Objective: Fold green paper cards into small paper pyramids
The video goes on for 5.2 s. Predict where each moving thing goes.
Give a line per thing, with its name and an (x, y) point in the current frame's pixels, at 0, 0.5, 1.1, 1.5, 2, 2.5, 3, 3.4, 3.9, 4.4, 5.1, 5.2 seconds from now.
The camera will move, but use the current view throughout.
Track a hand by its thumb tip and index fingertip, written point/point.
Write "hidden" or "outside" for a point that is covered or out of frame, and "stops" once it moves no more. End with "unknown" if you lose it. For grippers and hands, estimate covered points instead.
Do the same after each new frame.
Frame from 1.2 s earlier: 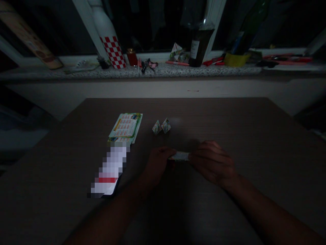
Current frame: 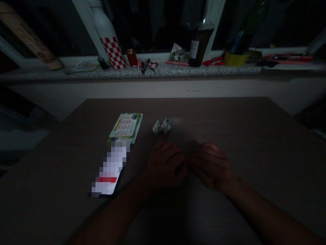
folded green paper card: (185, 157) (185, 158) (187, 157) (189, 157) (191, 156) (189, 157) (189, 158) (192, 159) (197, 163) (188, 156) (189, 153) (186, 151)
left hand: (184, 162)/(184, 163) (176, 156)/(176, 158) (184, 161)/(185, 159) (185, 165)/(186, 165) (169, 153)/(170, 152) (183, 162)/(183, 163) (182, 164)/(182, 165) (185, 162)/(184, 163) (188, 170)/(186, 171) (179, 158)/(179, 162) (184, 157)/(181, 159) (182, 154)/(177, 159)
right hand: (193, 165)/(188, 165) (197, 164)/(193, 165) (193, 164)/(191, 164) (192, 167)/(188, 168) (203, 160)/(200, 158) (196, 162)/(195, 157) (204, 155)/(206, 157) (195, 158)/(196, 160) (192, 164)/(193, 166) (201, 155)/(201, 157) (193, 157)/(196, 156) (197, 154)/(199, 154)

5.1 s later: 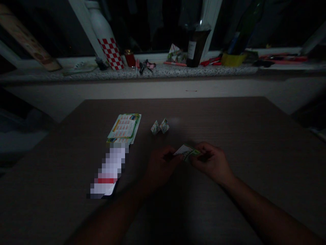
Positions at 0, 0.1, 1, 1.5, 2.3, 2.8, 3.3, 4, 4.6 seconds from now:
folded green paper card: (187, 152) (184, 151) (189, 161) (186, 162) (186, 165) (185, 154) stops
left hand: (182, 156)/(179, 159) (180, 153)/(176, 159) (185, 164)/(187, 162) (182, 155)/(182, 150) (182, 160)/(188, 154) (182, 171)/(192, 162) (178, 170)/(184, 168) (179, 163)/(180, 163) (180, 156)/(178, 158)
right hand: (191, 157)/(194, 155) (195, 153)/(197, 153) (195, 155)/(196, 158) (190, 155)/(191, 155) (188, 158)/(187, 157) (189, 155)/(192, 161) (190, 157)/(190, 156) (191, 164)/(184, 157) (187, 161)/(184, 157)

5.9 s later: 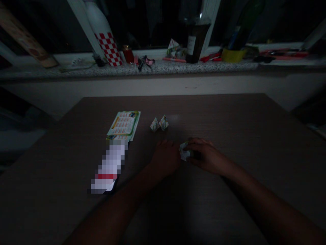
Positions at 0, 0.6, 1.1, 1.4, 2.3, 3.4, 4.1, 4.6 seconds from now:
left hand: (180, 152)/(177, 152) (180, 152)/(178, 152) (179, 151)/(177, 151) (180, 152)/(178, 151) (175, 154)/(170, 154) (177, 152)/(178, 152) (179, 153)/(179, 150) (181, 154)/(181, 153)

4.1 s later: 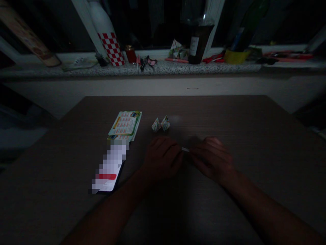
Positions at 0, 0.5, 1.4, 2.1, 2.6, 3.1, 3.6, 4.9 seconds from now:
folded green paper card: (185, 150) (185, 151) (183, 150) (183, 151) (192, 144) (186, 157) (185, 159) (182, 154)
left hand: (181, 154)/(182, 151) (183, 155)/(183, 154) (183, 157)/(183, 155) (180, 152)/(180, 152) (167, 145)/(166, 146) (178, 153)/(179, 151) (182, 152)/(182, 152) (174, 154)/(176, 148)
right hand: (193, 157)/(191, 154) (191, 157)/(188, 155) (189, 158)/(183, 155) (192, 156)/(187, 155) (205, 148)/(201, 147) (186, 149)/(183, 143) (186, 152)/(185, 151) (187, 150)/(187, 152)

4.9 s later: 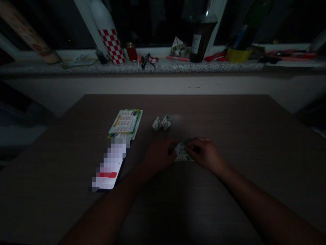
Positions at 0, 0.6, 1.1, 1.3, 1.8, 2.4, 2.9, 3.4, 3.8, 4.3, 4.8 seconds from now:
left hand: (174, 153)/(177, 147) (175, 155)/(183, 154) (178, 163)/(182, 157) (178, 161)/(183, 157) (178, 158)/(182, 156) (178, 161)/(181, 156) (177, 156)/(181, 156) (178, 155)/(180, 153) (178, 154)/(175, 153) stops
right hand: (187, 149)/(188, 151) (188, 152)/(181, 153) (188, 163)/(182, 156) (187, 163)/(182, 156) (188, 158)/(183, 156) (189, 159)/(183, 155) (186, 159)/(182, 154) (186, 154)/(183, 152) (186, 154)/(183, 153) (185, 154)/(182, 152) (183, 155)/(182, 153)

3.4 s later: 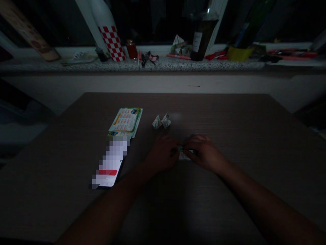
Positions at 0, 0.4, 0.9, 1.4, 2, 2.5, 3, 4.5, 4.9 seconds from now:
folded green paper card: (183, 153) (182, 152) (182, 153) (182, 152) (184, 153) (186, 153) (182, 153) (191, 146) (192, 144)
left hand: (178, 153)/(180, 152) (178, 152)/(176, 152) (178, 152)/(175, 152) (178, 151)/(175, 151) (178, 151)/(175, 151) (189, 153)/(175, 150) (174, 153)/(168, 153) (178, 146)/(173, 140) (178, 145)/(178, 143)
right hand: (186, 152)/(183, 151) (186, 153)/(183, 151) (185, 153)/(183, 151) (183, 154)/(182, 151) (191, 153)/(182, 149) (196, 153)/(182, 147) (197, 153)/(182, 148) (188, 147)/(190, 136) (190, 145)/(194, 137)

